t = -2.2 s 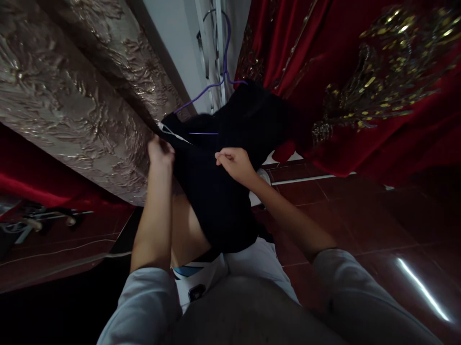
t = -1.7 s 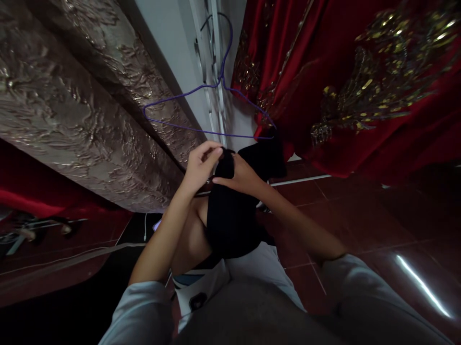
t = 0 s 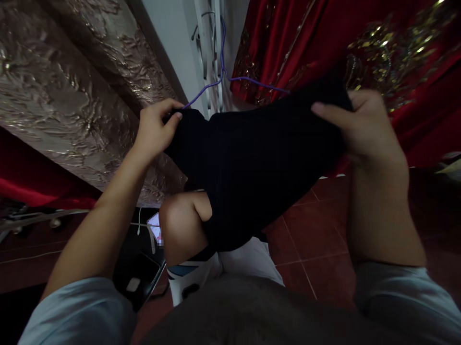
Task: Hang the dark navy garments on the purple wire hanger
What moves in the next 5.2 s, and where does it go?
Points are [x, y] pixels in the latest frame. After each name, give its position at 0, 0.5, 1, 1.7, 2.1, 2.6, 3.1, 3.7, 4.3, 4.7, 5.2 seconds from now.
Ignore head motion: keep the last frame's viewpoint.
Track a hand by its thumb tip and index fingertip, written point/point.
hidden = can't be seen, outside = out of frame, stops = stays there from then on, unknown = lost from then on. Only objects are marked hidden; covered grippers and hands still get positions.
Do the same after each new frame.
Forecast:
dark navy garment: [245, 168] [240, 153] [235, 153] [216, 151] [194, 194] [209, 171] [214, 151] [203, 151] [205, 150] [208, 147] [202, 155]
purple wire hanger: [225, 91] [219, 84] [222, 88] [169, 68] [176, 136] [174, 113] [212, 82] [205, 86] stops
left hand: [180, 108]/[177, 107] [187, 112]/[190, 85] [174, 110]/[174, 112] [187, 116]/[203, 113] [173, 172]/[179, 169] [157, 136]/[157, 120] [212, 173]/[231, 154] [219, 188]/[214, 181] [220, 196]/[213, 189] [223, 199]/[222, 195] [224, 198]/[220, 194]

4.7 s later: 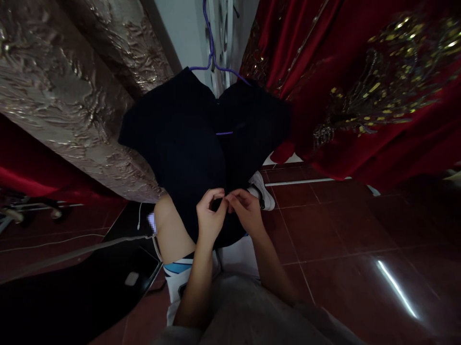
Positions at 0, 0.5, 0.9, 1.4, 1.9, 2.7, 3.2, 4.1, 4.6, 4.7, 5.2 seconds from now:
dark navy garment: [212, 144] [206, 151] [207, 153] [213, 162] [216, 168] [221, 201] [222, 187] [216, 177] [211, 176] [215, 165] [229, 150]
purple wire hanger: [215, 81] [215, 81] [215, 81] [215, 81] [215, 81] [215, 81] [215, 81] [221, 90] [214, 84] [214, 84] [214, 75]
left hand: [226, 198]/[225, 194] [227, 196]/[223, 192] [232, 184]/[231, 182] [216, 104]/[216, 107] unknown
right hand: [228, 196]/[227, 201] [227, 137]/[227, 145] [222, 108]/[223, 119] [220, 128]/[222, 136] [210, 162]/[212, 166] [223, 160]/[233, 162] [226, 114]/[229, 132] [247, 125]/[259, 135] [253, 131]/[250, 121] [265, 126]/[265, 106] [297, 85]/[288, 94]

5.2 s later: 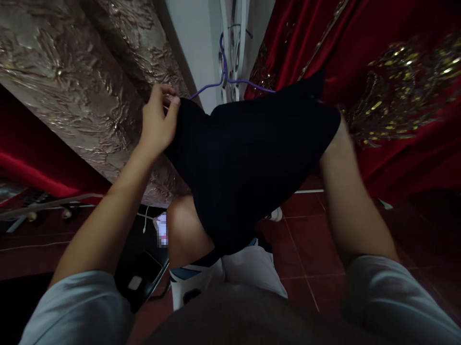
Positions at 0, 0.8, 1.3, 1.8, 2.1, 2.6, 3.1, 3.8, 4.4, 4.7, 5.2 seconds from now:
dark navy garment: [238, 158] [245, 139] [217, 212] [226, 166] [226, 157] [230, 167] [230, 168] [233, 159] [228, 161] [234, 160] [234, 169]
purple wire hanger: [226, 91] [201, 83] [200, 150] [259, 101] [256, 84] [241, 96] [243, 104] stops
left hand: [188, 102]/[181, 96] [192, 106]/[188, 112] [230, 139]/[234, 141] unknown
right hand: [303, 102]/[295, 109] [347, 64]/[295, 75] [234, 166]/[236, 126] [273, 146]/[289, 119] [275, 128]/[294, 97] [269, 152]/[276, 113] [237, 191]/[241, 193] [239, 200]/[241, 207] [243, 153]/[242, 156] [244, 119]/[243, 127] [239, 141]/[243, 148]

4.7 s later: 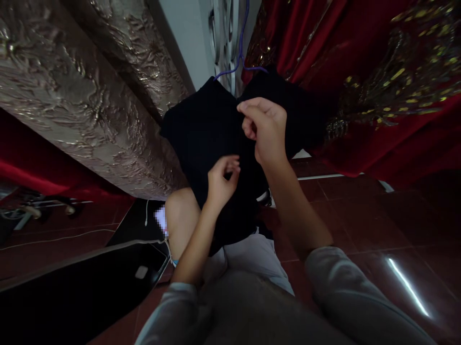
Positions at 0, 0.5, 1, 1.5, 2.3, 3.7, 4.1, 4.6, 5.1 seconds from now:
dark navy garment: [230, 149] [231, 158] [240, 153] [234, 194] [232, 178] [241, 147] [253, 142] [220, 174] [202, 184]
purple wire hanger: [241, 79] [241, 79] [241, 79] [241, 79] [241, 79] [236, 76] [242, 51] [168, 85] [140, 143]
left hand: [237, 167]/[237, 158] [234, 118]/[232, 117] [187, 140]/[187, 145] [228, 144]/[228, 144] [185, 173]/[185, 172] [180, 106]/[184, 103] [200, 95]/[205, 91] [201, 116]/[196, 108] [149, 157]/[158, 157]
right hand: [239, 99]/[238, 109] [236, 127]/[240, 135] [232, 154]/[236, 161] [236, 173]/[244, 156] [244, 127]/[245, 130] [324, 83]/[297, 106] [340, 82]/[334, 96] [245, 233]/[218, 185] [253, 137]/[248, 117]

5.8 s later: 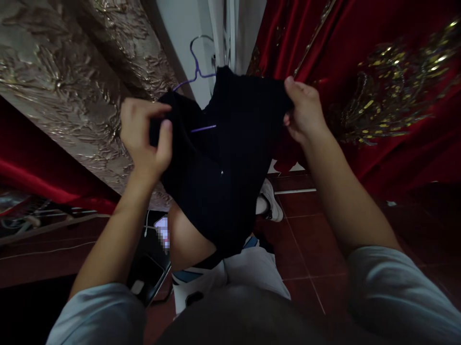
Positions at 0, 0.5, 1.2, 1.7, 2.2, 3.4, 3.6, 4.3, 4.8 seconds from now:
dark navy garment: [227, 158] [230, 165] [226, 164] [226, 164] [220, 163] [226, 170] [226, 170] [225, 166] [231, 200]
purple wire hanger: [199, 88] [221, 100] [219, 108] stops
left hand: [171, 122]/[172, 109] [229, 186]/[221, 182] [236, 199]/[219, 182] [233, 201]/[227, 190] [233, 191]/[232, 191] [234, 130]/[228, 127] [229, 132]/[222, 127] unknown
right hand: [294, 62]/[280, 95] [316, 107]/[305, 119] [236, 198]/[236, 203] [230, 193]/[234, 202] [220, 101]/[221, 120] [219, 106]/[225, 124] [226, 108]/[225, 122] [213, 162]/[220, 173] [247, 186]/[252, 182]

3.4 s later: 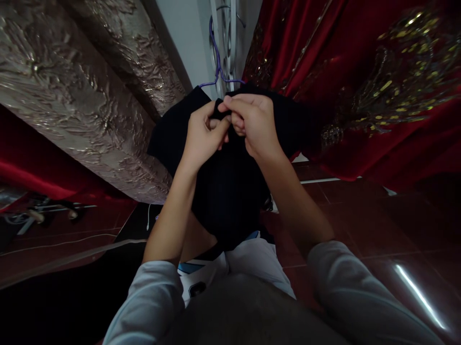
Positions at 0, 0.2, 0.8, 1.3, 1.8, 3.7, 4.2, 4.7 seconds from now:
dark navy garment: [227, 163] [227, 163] [225, 159] [232, 194] [234, 178] [227, 176] [253, 149] [240, 150]
purple wire hanger: [220, 84] [220, 84] [220, 84] [220, 84] [220, 84] [238, 98] [223, 83] [220, 78]
right hand: [218, 92]/[225, 112] [226, 94]/[225, 111] [212, 155]/[220, 166] [249, 179]/[253, 175] [234, 127]/[238, 132] [260, 133]/[259, 136] unknown

